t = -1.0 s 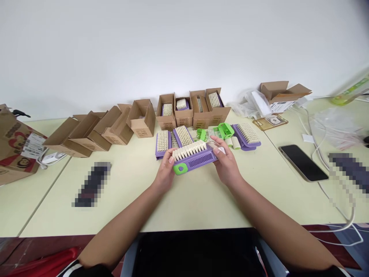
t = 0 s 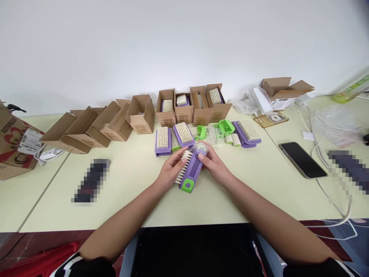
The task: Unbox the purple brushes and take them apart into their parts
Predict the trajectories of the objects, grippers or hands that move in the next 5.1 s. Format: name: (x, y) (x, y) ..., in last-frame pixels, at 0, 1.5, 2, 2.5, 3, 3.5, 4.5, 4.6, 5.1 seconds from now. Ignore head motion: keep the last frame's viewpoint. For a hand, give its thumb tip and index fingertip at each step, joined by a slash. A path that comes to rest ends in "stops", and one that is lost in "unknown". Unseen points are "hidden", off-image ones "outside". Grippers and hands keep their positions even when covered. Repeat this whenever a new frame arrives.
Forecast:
purple brush with cream bristles: (190, 171) (207, 157) (199, 167) (199, 171) stops
clear plastic roller cover: (200, 149) (200, 135) (192, 143) (192, 146) stops
white lint roller: (200, 149) (200, 136) (192, 144) (192, 146) stops
left hand: (187, 158)/(188, 149) (196, 182)/(190, 151) (201, 191)/(188, 147) (201, 191)/(194, 154) (202, 189)/(195, 154) (202, 189)/(196, 155) (200, 189)/(197, 155) (201, 189)/(197, 156) (199, 186)/(199, 157)
right hand: (197, 155)/(196, 144) (212, 141)/(204, 144) (203, 146)/(188, 151) (199, 152)/(190, 157) stops

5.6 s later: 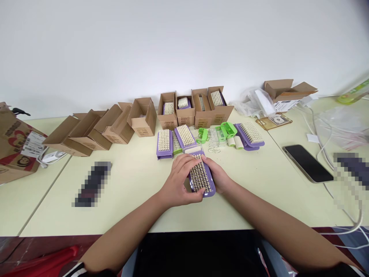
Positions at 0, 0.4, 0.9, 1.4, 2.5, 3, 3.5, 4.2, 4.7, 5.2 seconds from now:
clear plastic roller cover: (193, 149) (193, 149) (194, 149) (196, 147) stops
white lint roller: (193, 150) (193, 150) (194, 149) (196, 148) stops
left hand: (203, 191)/(203, 163) (203, 190)/(204, 165) (202, 189)/(205, 167) (204, 188)/(207, 169) (203, 188)/(208, 187) (175, 201)/(183, 199) (100, 247)/(99, 248) (206, 206)/(200, 151) (205, 194)/(193, 148) (204, 194)/(202, 153)
right hand: (200, 154)/(192, 161) (200, 155)/(193, 160) (200, 154)/(192, 158) (202, 153)/(194, 157) (203, 155)/(192, 152) (203, 154)/(193, 155) (202, 154)/(192, 158) (210, 147)/(194, 154) (208, 149)/(193, 156) (207, 150)/(194, 156)

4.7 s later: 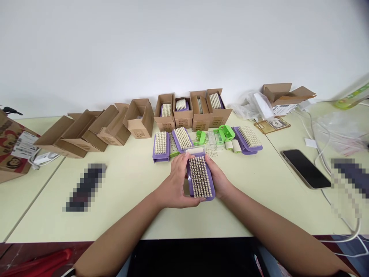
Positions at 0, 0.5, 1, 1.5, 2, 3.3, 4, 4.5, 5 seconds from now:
purple brush with cream bristles: (200, 178) (200, 179) (201, 179) (200, 177) (201, 174) (199, 184) (195, 170) (194, 175) (196, 184)
clear plastic roller cover: (195, 150) (194, 151) (195, 151) (195, 150) (197, 149) (195, 152) (203, 156) (195, 154) (203, 157)
white lint roller: (195, 151) (194, 152) (195, 152) (195, 151) (197, 150) (195, 153) (202, 155) (195, 154) (203, 158)
left hand: (201, 200)/(189, 153) (199, 201)/(198, 159) (199, 198)/(203, 163) (200, 193)/(209, 171) (201, 190)/(211, 182) (210, 205)/(209, 166) (197, 188)/(181, 151) (196, 172)/(184, 148) (203, 186)/(196, 160)
right hand: (204, 153)/(190, 160) (203, 155)/(191, 160) (202, 154)/(189, 162) (203, 153)/(191, 158) (204, 152)/(192, 157) (204, 155)/(192, 155) (200, 175)/(208, 148) (194, 167)/(204, 144) (204, 155)/(203, 146)

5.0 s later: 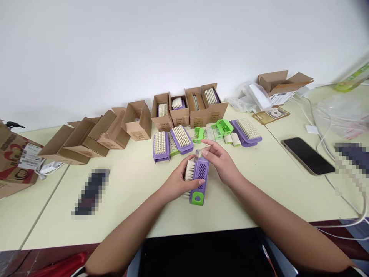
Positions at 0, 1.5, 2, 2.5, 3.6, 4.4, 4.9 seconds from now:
purple brush with cream bristles: (197, 179) (191, 174) (184, 167) (186, 176) (193, 177) (195, 177) (193, 182)
clear plastic roller cover: (202, 153) (226, 153) (225, 151) (226, 151) stops
white lint roller: (202, 154) (189, 147) (186, 147) (183, 148) (205, 167) (206, 165) (209, 171)
left hand: (203, 181)/(196, 156) (193, 171)/(190, 154) (169, 153)/(192, 155) (175, 155)/(193, 157) (199, 184)/(196, 161) (204, 184)/(199, 163) (202, 193)/(206, 168)
right hand: (202, 150)/(201, 142) (219, 153)/(229, 148) (219, 149)/(229, 150) (220, 150)/(230, 148) (195, 168)/(207, 175) (197, 164)/(210, 171) (196, 178)/(213, 176)

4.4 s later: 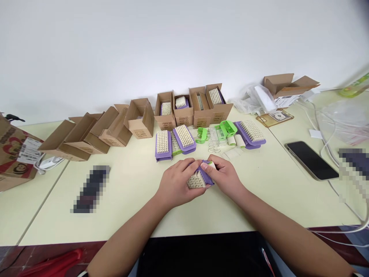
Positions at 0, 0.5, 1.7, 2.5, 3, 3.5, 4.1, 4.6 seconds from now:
purple brush with cream bristles: (199, 178) (197, 183) (188, 200) (194, 205) (194, 196) (194, 187) (196, 189) (193, 180)
white lint roller: (211, 166) (214, 173) (205, 178) (197, 174) (205, 158) (237, 133) (240, 140) (237, 142)
left hand: (207, 186)/(203, 164) (207, 194)/(211, 169) (203, 175)/(197, 172) (201, 177)/(190, 173) (198, 169)/(198, 166) (191, 159)/(192, 167) (201, 174)/(198, 167) (192, 163)/(188, 158)
right hand: (201, 165)/(214, 173) (200, 179)/(217, 177) (194, 167)/(195, 179) (194, 168)/(199, 179) (208, 149)/(209, 166) (236, 138)/(241, 131) (239, 142)/(243, 137) (231, 143)/(242, 131)

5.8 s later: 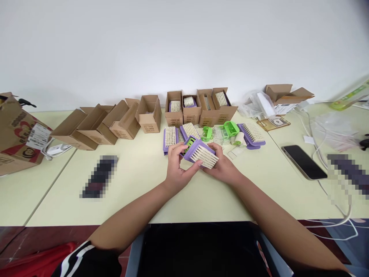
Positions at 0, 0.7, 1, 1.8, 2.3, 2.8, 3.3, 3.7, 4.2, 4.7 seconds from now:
purple brush with cream bristles: (201, 154) (203, 152) (206, 150) (206, 149) (205, 149) (207, 147) (216, 140) (222, 137) (216, 141) (216, 143)
small green plastic insert: (191, 142) hidden hidden hidden (185, 140) (172, 138) (157, 130) (166, 134) (179, 144) hidden
left hand: (200, 162)/(187, 147) (198, 159)/(188, 152) (187, 148)/(190, 152) (187, 145)/(188, 150) (186, 144)/(183, 139) (172, 136)/(171, 134) (156, 130)/(154, 125) (171, 135)/(167, 130) (183, 144)/(184, 138) (181, 145)/(187, 136)
right hand: (202, 169)/(207, 145) (205, 164)/(210, 143) (209, 162)/(214, 141) (214, 160)/(215, 139) (212, 160)/(214, 140) (213, 159)/(216, 140) (216, 153)/(226, 134) (220, 151)/(232, 133) (217, 154)/(228, 134) (217, 156)/(226, 135)

